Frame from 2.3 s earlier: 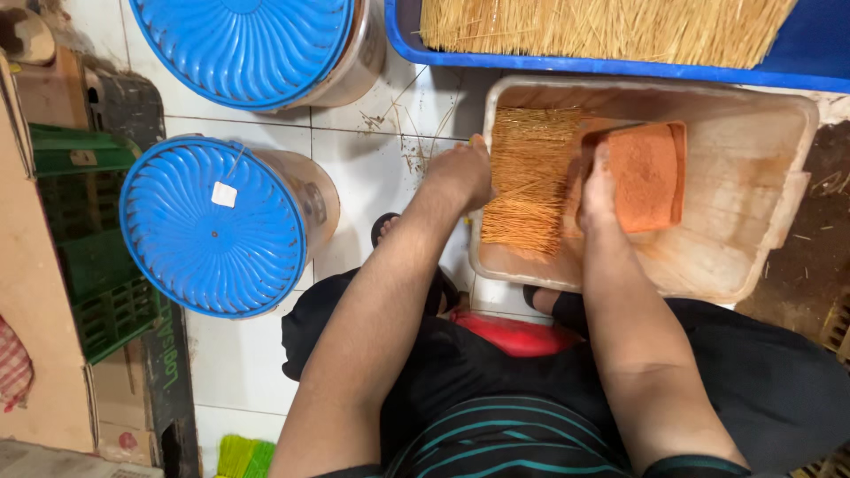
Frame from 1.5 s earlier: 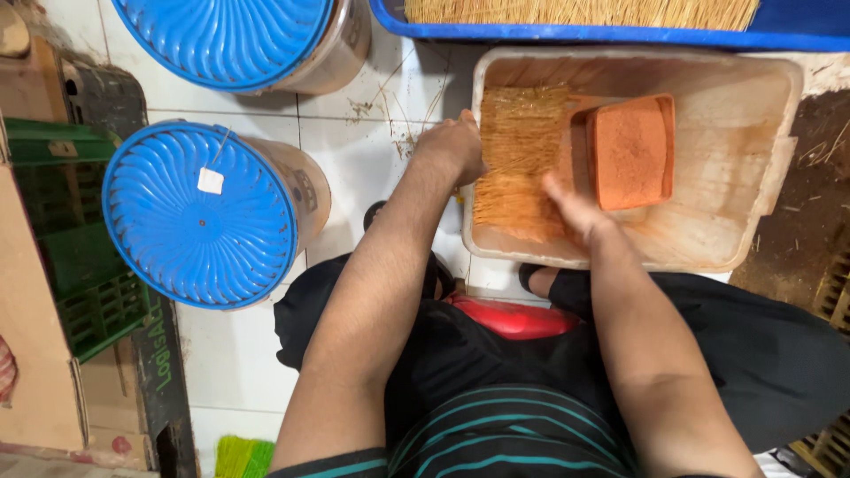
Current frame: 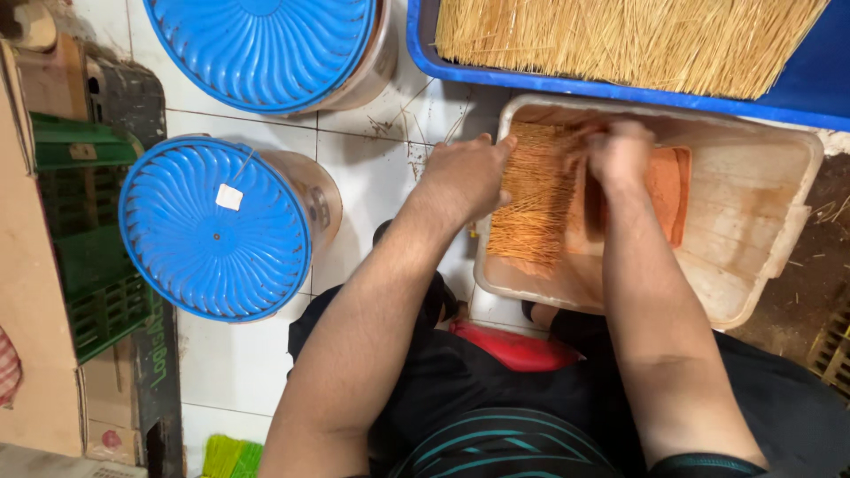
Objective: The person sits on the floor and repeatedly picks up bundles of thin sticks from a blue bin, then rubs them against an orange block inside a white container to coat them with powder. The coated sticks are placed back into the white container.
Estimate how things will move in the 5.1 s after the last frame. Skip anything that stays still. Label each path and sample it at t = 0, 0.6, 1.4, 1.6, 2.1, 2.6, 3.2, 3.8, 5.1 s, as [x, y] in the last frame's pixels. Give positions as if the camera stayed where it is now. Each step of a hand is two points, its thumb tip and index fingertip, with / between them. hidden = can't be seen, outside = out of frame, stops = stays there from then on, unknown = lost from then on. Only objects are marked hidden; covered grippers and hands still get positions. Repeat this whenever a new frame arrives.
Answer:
left hand: [509, 200]/[511, 137] [510, 199]/[516, 143] [489, 169]/[484, 124] [490, 199]/[475, 155] [491, 205]/[478, 158] [503, 209]/[482, 157] [503, 214]/[479, 155] [503, 213]/[480, 151] [491, 201]/[478, 168]
right hand: [603, 143]/[595, 135] [574, 134]/[569, 129] [620, 162]/[621, 148] [598, 141]/[594, 127] [601, 141]/[587, 141] [593, 125]/[581, 126] [607, 125]/[591, 125] [591, 183]/[577, 187] [524, 225]/[530, 207]

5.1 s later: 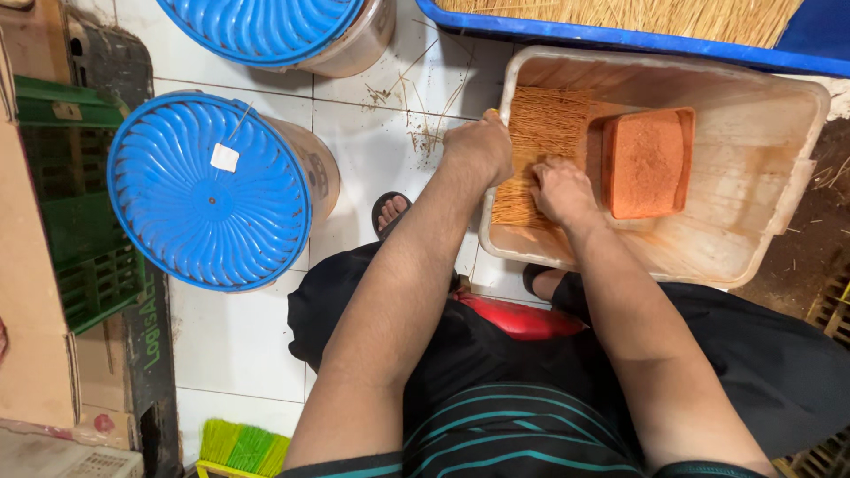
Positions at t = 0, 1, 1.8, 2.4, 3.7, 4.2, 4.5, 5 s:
left hand: [498, 161]/[484, 127] [490, 160]/[482, 126] [509, 169]/[486, 115] stops
right hand: [528, 191]/[533, 173] [531, 159]/[531, 141] [550, 125]/[543, 102] [542, 120]/[545, 105] [531, 145]/[538, 96] [540, 142]/[542, 91] [552, 130]/[553, 91] [552, 124]/[554, 96]

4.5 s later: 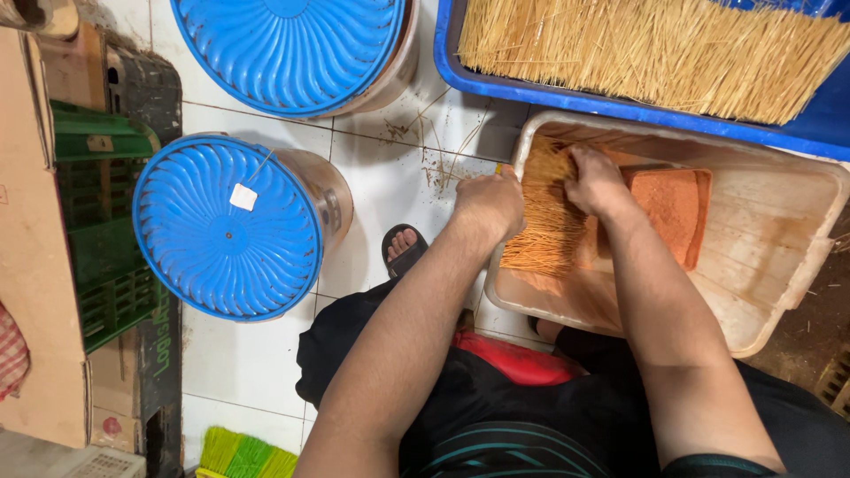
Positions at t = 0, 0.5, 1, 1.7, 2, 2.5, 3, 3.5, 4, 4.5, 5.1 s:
bundle of orange-coated thin sticks: [546, 207] [543, 206] [548, 211] [548, 211] [548, 211] [548, 211] [548, 211] [548, 211] [552, 202] [561, 210] [580, 182]
left hand: [514, 217]/[503, 165] [521, 224]/[504, 165] [523, 225]/[504, 166] [520, 225]/[496, 186] [523, 219]/[511, 173] [528, 219]/[517, 169] [528, 218]/[519, 175] [498, 220]/[497, 203] [500, 220]/[502, 202] [416, 186]/[385, 127] [257, 216]/[168, 192]
right hand: [566, 182]/[570, 144] [567, 177]/[571, 151] [590, 176]/[601, 163] [654, 177]/[665, 171] [624, 236]/[628, 230] [592, 159]/[591, 151] [583, 159]/[588, 151] [596, 203]/[600, 210] [539, 240]/[541, 219] [558, 216]/[561, 206] [354, 186]/[341, 144]

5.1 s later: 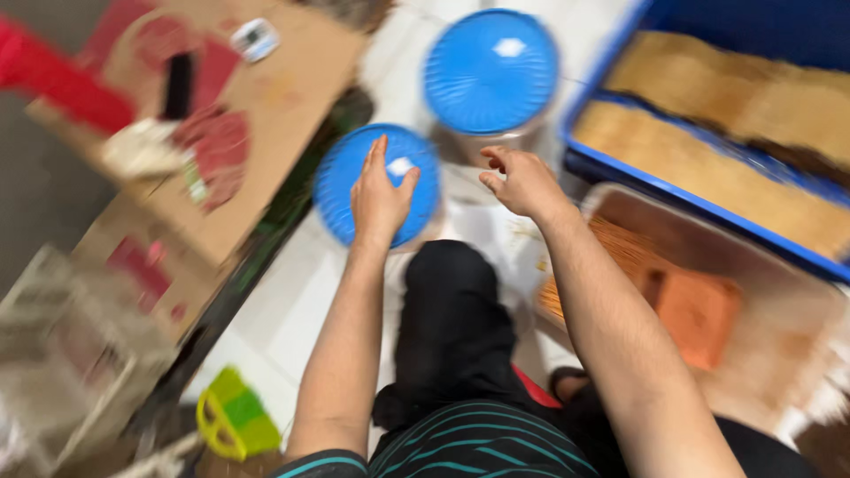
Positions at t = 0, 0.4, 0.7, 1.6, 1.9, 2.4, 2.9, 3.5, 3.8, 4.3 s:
bundle of pale yellow thin sticks: [804, 113] [804, 113] [804, 113] outside outside outside outside outside outside [684, 270]
left hand: [417, 171]/[379, 136] [597, 121]/[574, 79] [778, 99]/[742, 71] outside/[807, 94] outside/[820, 95] outside/[837, 82] outside/[839, 78] outside outside [637, 274]/[626, 268]
right hand: [483, 177]/[485, 151] [722, 128]/[742, 107] outside outside outside outside outside outside outside [645, 300]/[669, 248]

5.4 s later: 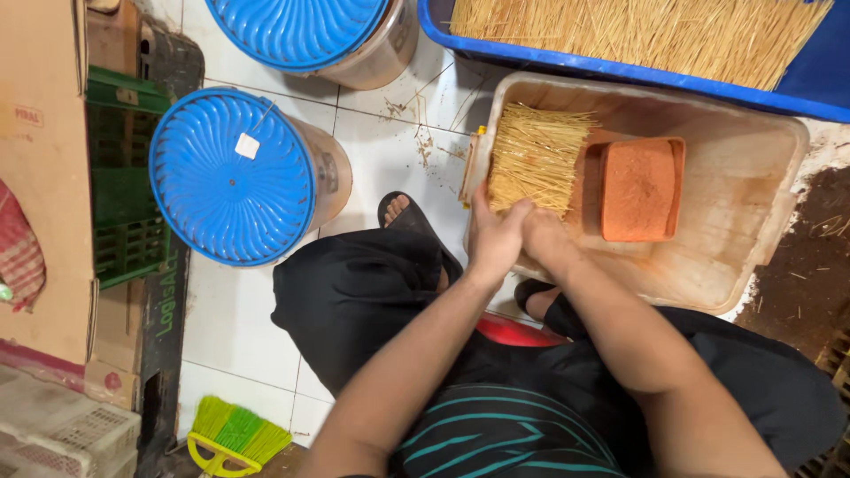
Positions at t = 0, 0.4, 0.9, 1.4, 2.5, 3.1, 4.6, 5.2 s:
bundle of pale yellow thin sticks: [537, 162] [508, 146] [541, 181] [569, 210] [544, 204] [540, 175] stops
left hand: [527, 198]/[486, 177] [635, 128]/[591, 38] [594, 149]/[586, 66] [573, 151]/[569, 74] [534, 149]/[523, 114] [515, 121]/[505, 119] [518, 120]/[510, 96] [518, 121]/[509, 97]
right hand: [513, 214]/[506, 201] [516, 176]/[522, 143] [525, 169]/[540, 145] [521, 234]/[528, 222] [555, 143]/[558, 146] [556, 148]/[544, 126] [579, 188]/[585, 209] [595, 197]/[592, 212]

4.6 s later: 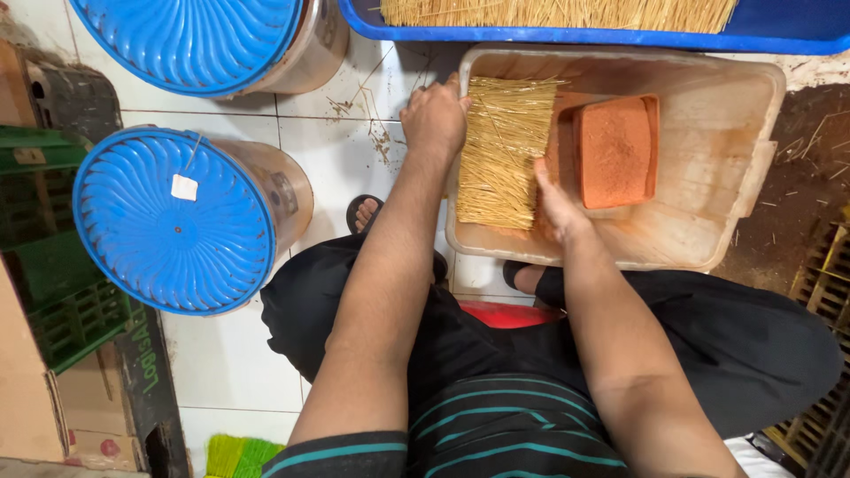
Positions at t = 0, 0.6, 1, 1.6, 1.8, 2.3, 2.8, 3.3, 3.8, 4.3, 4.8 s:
left hand: [470, 101]/[457, 76] [470, 102]/[457, 77] [472, 103]/[460, 78] [472, 99]/[458, 72] [472, 99]/[458, 72] [473, 102]/[455, 74] [461, 123]/[437, 76] [476, 139]/[470, 101] [489, 118]/[489, 115] [486, 125]/[483, 112] [481, 117]/[480, 116]
right hand: [544, 160]/[552, 177] [560, 166]/[559, 179] [558, 129]/[547, 138] [580, 80]/[569, 93] [563, 82]/[558, 88] [617, 117]/[619, 104] [570, 150]/[576, 142] [578, 167]/[563, 156] [533, 180]/[532, 173] [500, 165]/[496, 162] [590, 167]/[589, 149]

